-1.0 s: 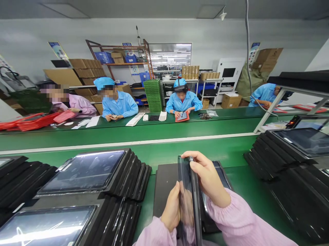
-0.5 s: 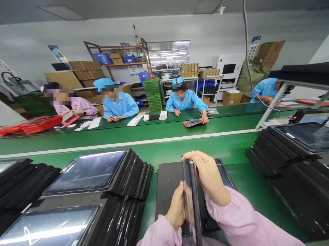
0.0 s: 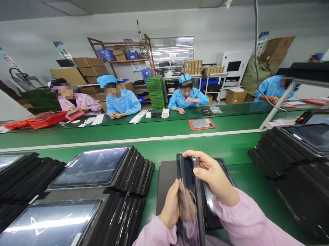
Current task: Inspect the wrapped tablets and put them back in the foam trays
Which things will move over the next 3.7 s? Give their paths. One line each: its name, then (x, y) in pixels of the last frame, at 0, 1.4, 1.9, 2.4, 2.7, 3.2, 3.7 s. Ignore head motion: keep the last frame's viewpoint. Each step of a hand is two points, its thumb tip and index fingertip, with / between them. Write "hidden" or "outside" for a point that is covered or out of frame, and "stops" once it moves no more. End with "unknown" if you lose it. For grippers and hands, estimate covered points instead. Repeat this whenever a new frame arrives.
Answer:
black tablet in clear plastic wrap: (190, 200) (185, 206) (179, 187) (171, 182) (178, 181) (184, 181) (181, 183)
left hand: (180, 178)/(185, 181) (176, 179)/(184, 179) (170, 174)/(177, 174) unknown
right hand: (190, 170)/(184, 156) (182, 170)/(179, 147) (176, 172)/(174, 154) (192, 169)/(194, 166) (197, 171)/(200, 168) (203, 176)/(201, 172) (185, 179)/(182, 178)

